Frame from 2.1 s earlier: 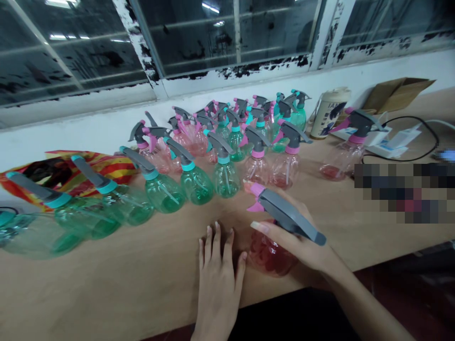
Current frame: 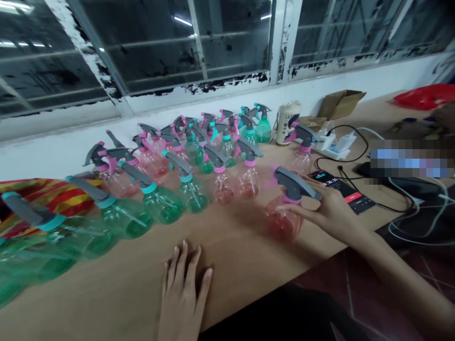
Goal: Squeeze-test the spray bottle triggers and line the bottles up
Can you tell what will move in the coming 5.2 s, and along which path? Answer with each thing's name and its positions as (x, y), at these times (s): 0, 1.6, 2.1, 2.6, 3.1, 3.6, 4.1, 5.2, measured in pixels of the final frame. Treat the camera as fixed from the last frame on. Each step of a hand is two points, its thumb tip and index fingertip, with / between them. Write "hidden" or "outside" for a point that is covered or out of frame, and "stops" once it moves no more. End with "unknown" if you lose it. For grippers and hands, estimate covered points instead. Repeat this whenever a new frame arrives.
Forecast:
pink spray bottle: (286, 210) (275, 169) stops
pink spray bottle: (300, 158) (299, 159) (326, 155) (266, 221) (211, 266) (218, 268) (208, 270) (208, 264)
right hand: (282, 208)/(284, 194) (302, 148)/(310, 142) (329, 139)/(330, 145) (266, 209)/(271, 205) (199, 261)/(202, 250) (183, 267)/(174, 234) (182, 255)/(182, 244) (189, 251)/(181, 230)

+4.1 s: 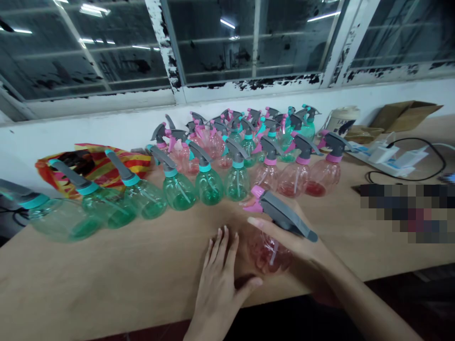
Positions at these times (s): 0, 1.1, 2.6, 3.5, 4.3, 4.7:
right hand: (251, 221)/(248, 213) (253, 221)/(247, 200) (253, 220)/(251, 205) (255, 220)/(248, 198) (254, 218)/(252, 205) (252, 213)/(252, 208)

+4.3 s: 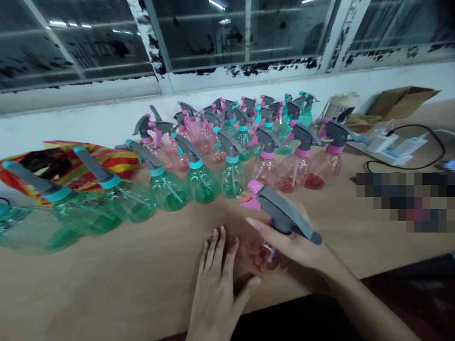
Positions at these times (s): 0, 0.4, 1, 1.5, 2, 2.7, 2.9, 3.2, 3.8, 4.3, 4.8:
pink spray bottle: (269, 241) (269, 240) (270, 238) (269, 240) (270, 240) (271, 238) (290, 238) (349, 219) (370, 167) (353, 154) (354, 160)
left hand: (251, 274)/(237, 237) (251, 274)/(237, 238) (250, 273)/(236, 237) (251, 274)/(237, 237) (251, 274)/(237, 239) (247, 270)/(236, 237) (244, 266)/(234, 236) (260, 256)/(251, 228) (304, 251)/(306, 222) (310, 247)/(309, 218) (296, 236)/(295, 210)
right hand: (251, 222)/(248, 207) (249, 217)/(249, 210) (250, 220)/(244, 203) (249, 218)/(246, 210) (246, 247)/(243, 199) (267, 241)/(268, 223) (287, 235)/(290, 222) (356, 214)/(348, 203) (378, 157)/(372, 160) (356, 146)/(354, 144) outside

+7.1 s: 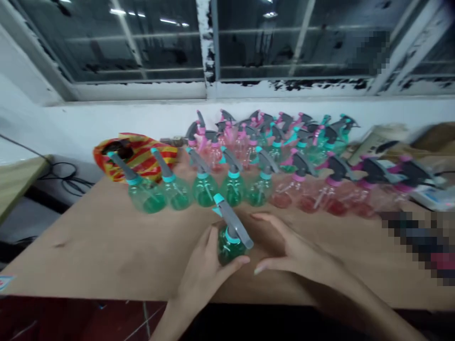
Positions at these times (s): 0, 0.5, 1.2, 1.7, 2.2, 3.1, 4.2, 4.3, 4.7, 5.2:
green spray bottle: (231, 239) (294, 238) (300, 236) (300, 233) (299, 237) (302, 248) (296, 233) (294, 229) (289, 218) (287, 215)
left hand: (244, 255)/(230, 226) (295, 256)/(284, 227) (263, 251)/(257, 228) (262, 258)/(254, 232) (263, 258)/(254, 232) (263, 260)/(255, 233) (264, 251)/(261, 228) (262, 243)/(263, 225) (260, 238)/(263, 222) (258, 239)/(264, 223)
right hand: (256, 266)/(252, 215) (278, 238)/(279, 211) (294, 231)/(291, 225) (282, 225)/(280, 207) (282, 222)/(280, 208) (283, 228)/(284, 217) (278, 213)/(270, 201) (278, 209)/(270, 196) (276, 207)/(268, 196) (272, 204)/(269, 202)

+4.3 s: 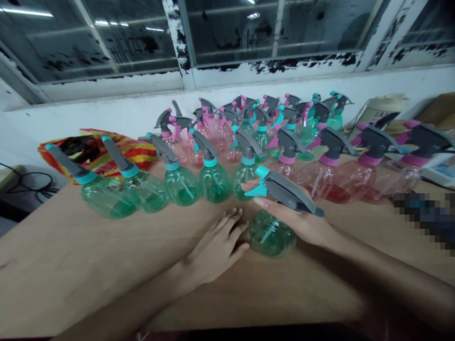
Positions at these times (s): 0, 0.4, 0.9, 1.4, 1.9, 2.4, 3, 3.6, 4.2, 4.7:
green spray bottle: (274, 224) (269, 214) (266, 212) (266, 213) (267, 214) (266, 214) (267, 214) stops
left hand: (248, 245)/(249, 224) (245, 240)/(249, 220) (244, 240)/(250, 220) (242, 238)/(243, 217) (243, 239)/(244, 216) (243, 239)/(244, 216) (243, 239)/(244, 217) (243, 239)/(243, 218) (243, 240)/(243, 218) (240, 234)/(245, 216)
right hand: (256, 201)/(246, 185) (254, 199)/(244, 186) (247, 195)/(246, 193) (249, 198)/(240, 184) (250, 194)/(250, 202) (249, 196)/(242, 191) (250, 196)/(244, 194) (249, 200)/(240, 189) (249, 200)/(240, 192) (250, 209)/(244, 201)

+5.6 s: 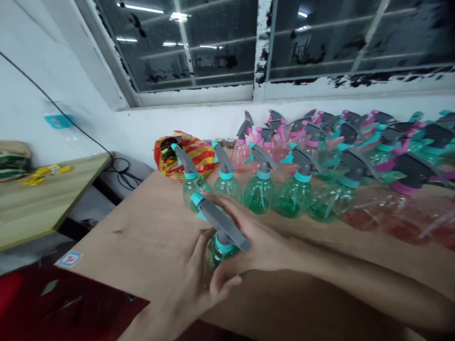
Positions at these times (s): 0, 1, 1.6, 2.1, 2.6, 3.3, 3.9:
green spray bottle: (224, 248) (166, 196) (170, 190) (164, 187) stops
green spray bottle: (195, 187) (195, 192) (217, 235) (298, 239) (351, 243) (367, 237) (379, 233)
left hand: (235, 275)/(220, 227) (165, 205)/(159, 186) (172, 201)/(159, 178) (235, 234)/(230, 210) (364, 281)/(338, 219) (315, 250)/(314, 232) (314, 247)/(317, 230)
right hand: (207, 288)/(199, 199) (185, 183)/(193, 167) (206, 240)/(217, 228) (303, 244)/(304, 226) (358, 238)/(350, 197) unknown

